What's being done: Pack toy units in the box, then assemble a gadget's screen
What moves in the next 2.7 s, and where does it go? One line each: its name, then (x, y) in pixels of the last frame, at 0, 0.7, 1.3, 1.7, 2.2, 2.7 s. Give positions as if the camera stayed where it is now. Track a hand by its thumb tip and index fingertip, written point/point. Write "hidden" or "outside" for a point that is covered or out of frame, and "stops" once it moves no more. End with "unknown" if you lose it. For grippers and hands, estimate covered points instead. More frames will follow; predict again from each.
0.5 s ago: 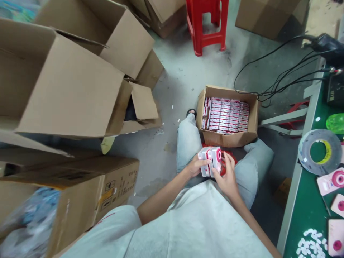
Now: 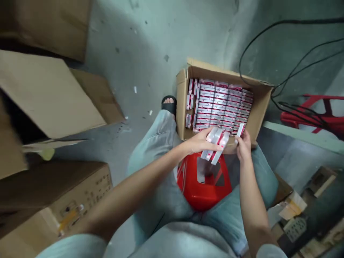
stack of pink toy cameras: (216, 144) (226, 115) (224, 108) (229, 107) (228, 106) (221, 104)
left hand: (223, 151)/(222, 139) (233, 123)/(228, 119) (229, 109)/(219, 108) (229, 109)/(222, 106) (227, 107)/(221, 106) (220, 105)/(212, 99)
right hand: (238, 133)/(242, 128) (237, 107)/(237, 106) (230, 112)/(230, 112) (237, 109)/(237, 110) (230, 111)/(233, 109) (224, 113)/(227, 110)

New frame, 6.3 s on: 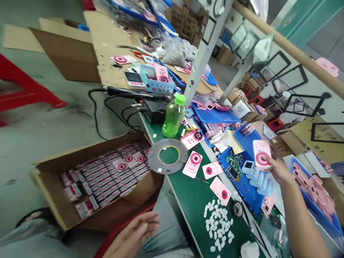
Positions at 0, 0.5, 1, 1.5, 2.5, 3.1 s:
stack of pink toy cameras: (262, 155) (136, 241) (124, 231) (136, 176) (156, 170) (150, 173)
right hand: (260, 155)/(264, 146) outside/(115, 228) (87, 238)/(103, 213) (115, 168)/(126, 165) (149, 164)/(155, 157) (142, 166)/(146, 158)

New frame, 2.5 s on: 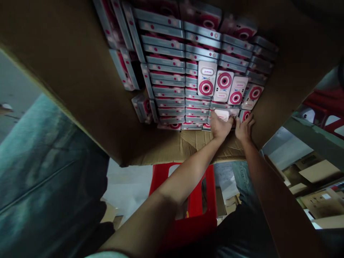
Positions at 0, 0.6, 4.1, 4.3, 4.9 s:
stack of pink toy cameras: (228, 115) (222, 114) (231, 116) stops
stack of pink toy cameras: hidden hidden hidden outside (177, 206)
left hand: (231, 116)/(219, 111) (217, 116)/(207, 109) unknown

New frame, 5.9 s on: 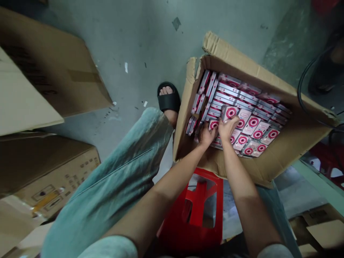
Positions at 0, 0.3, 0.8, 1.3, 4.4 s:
stack of pink toy cameras: (222, 120) (230, 119) (241, 114) (234, 117) hidden
left hand: (215, 127)/(211, 125) (215, 126)/(210, 124) (233, 119)/(227, 108) (228, 115)/(226, 113) outside/(175, 253)
right hand: (220, 118)/(230, 116) (233, 118)/(244, 114) (258, 114)/(262, 103) (236, 122)/(239, 114) outside

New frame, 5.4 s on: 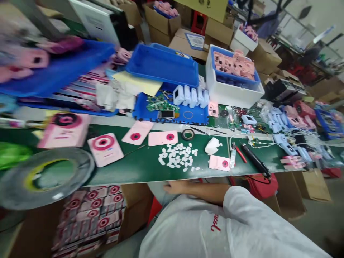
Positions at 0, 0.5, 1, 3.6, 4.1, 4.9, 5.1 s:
pink faceplate with ring pattern: (105, 149) (105, 149) (105, 149) hidden (102, 137) (125, 216) (124, 214)
pink faceplate with magenta circle: (138, 133) (138, 133) (138, 133) hidden (108, 131) (134, 198) (120, 223)
pink faceplate with magenta circle: (163, 138) (163, 138) (163, 138) hidden (101, 134) (123, 206) (106, 235)
pink faceplate with magenta circle: (220, 163) (215, 160) (214, 162) hidden (102, 132) (124, 200) (109, 225)
right hand: (157, 183)/(162, 177) (220, 166)/(213, 156) (218, 167)/(210, 162) unknown

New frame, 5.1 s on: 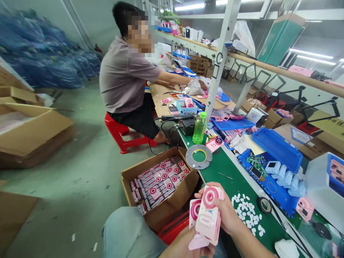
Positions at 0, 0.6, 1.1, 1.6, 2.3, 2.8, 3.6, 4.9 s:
pink faceplate with ring pattern: (196, 214) (197, 215) (203, 209) (204, 208) (201, 207) (207, 193) (217, 172) (278, 152)
left hand: (200, 222)/(211, 230) (189, 207)/(211, 222) unknown
right hand: (214, 197)/(208, 185) (201, 208)/(197, 190) (197, 208)/(195, 191) (198, 202)/(196, 198) (196, 205)/(194, 195) unknown

